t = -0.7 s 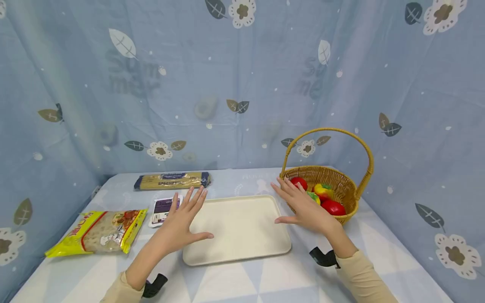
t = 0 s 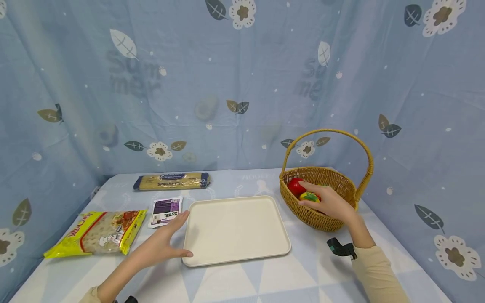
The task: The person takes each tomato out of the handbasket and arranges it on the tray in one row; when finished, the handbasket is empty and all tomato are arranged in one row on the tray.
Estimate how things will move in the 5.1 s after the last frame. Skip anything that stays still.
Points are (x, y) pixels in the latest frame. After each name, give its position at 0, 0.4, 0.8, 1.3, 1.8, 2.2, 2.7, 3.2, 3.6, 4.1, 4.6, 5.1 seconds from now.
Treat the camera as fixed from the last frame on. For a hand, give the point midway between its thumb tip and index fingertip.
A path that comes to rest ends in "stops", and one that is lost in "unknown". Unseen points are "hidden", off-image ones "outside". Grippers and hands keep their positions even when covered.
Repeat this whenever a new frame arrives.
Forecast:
red-yellow tomato with green stem: (309, 199) (309, 200) (309, 200) (309, 200) (309, 199) (309, 195) (306, 189) (295, 187) (278, 191) (258, 196) (241, 204) (222, 212)
left hand: (188, 231) (185, 238) (184, 241) (185, 243) stops
right hand: (298, 194) (305, 196) (306, 199) (307, 200) (307, 199) (306, 195) (304, 187) (292, 188) (277, 191) (257, 197) (238, 204) (218, 212)

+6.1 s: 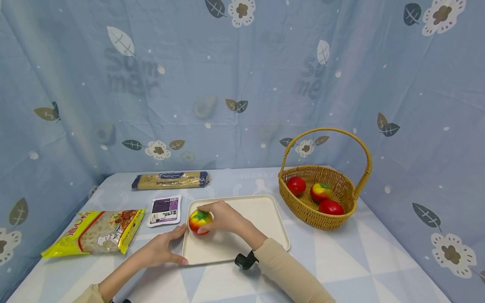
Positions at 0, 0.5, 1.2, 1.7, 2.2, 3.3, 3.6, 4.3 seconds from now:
right hand: (196, 220) (194, 221) (195, 222) (198, 220) (206, 217) (243, 209) (255, 207) (275, 193)

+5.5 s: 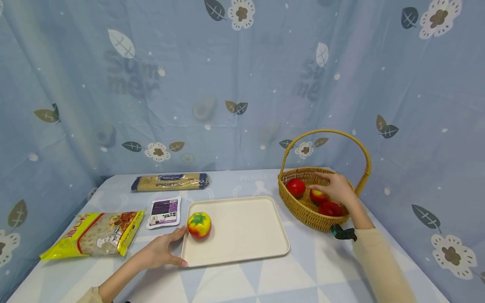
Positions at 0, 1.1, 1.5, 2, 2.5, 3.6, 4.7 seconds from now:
red-yellow tomato with green stem: (319, 194) (319, 194) (319, 194) (321, 192) (324, 188) (320, 186) (287, 201)
right hand: (310, 180) (320, 188) (319, 193) (320, 190) (322, 186) (320, 186) (286, 201)

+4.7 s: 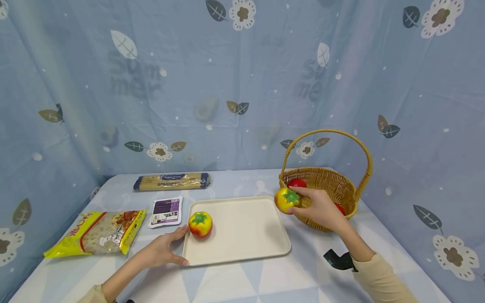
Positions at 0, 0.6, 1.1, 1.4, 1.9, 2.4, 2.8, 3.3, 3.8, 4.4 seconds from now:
red-yellow tomato with green stem: (287, 200) (267, 210) (253, 214) (245, 215) (234, 219) (225, 221) stops
right hand: (287, 201) (266, 210) (251, 213) (245, 214) (232, 217) (223, 220) (222, 219) (222, 218) (223, 218) (227, 217)

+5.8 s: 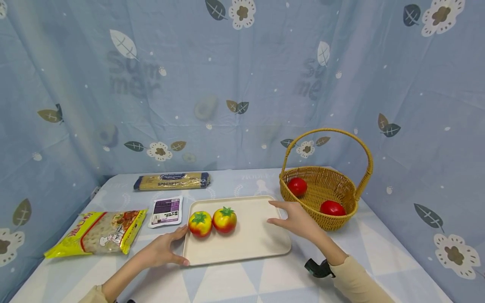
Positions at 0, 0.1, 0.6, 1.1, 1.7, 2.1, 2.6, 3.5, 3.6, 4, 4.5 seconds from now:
red-yellow tomato with green stem: (332, 210) (332, 210) (332, 210) (332, 210) (331, 208) (331, 207) (331, 206) (317, 204) (317, 204) (319, 203) (322, 202)
right hand: (267, 213) (271, 213) (289, 210) (314, 203) (327, 205) (327, 205) (326, 204) (314, 199) (314, 198) (317, 194) (321, 193)

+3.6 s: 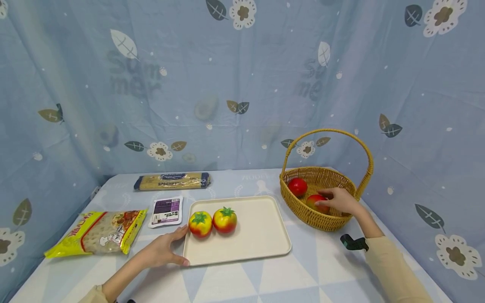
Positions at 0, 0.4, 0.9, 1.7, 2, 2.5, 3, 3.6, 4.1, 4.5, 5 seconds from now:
red-yellow tomato with green stem: (318, 205) (319, 204) (322, 203) (327, 203) (328, 203) (326, 199) (321, 193) (307, 190) (284, 201) (265, 212) (254, 219)
right hand: (315, 198) (318, 195) (322, 194) (327, 201) (328, 203) (328, 199) (325, 193) (311, 190) (288, 202) (269, 212) (258, 218)

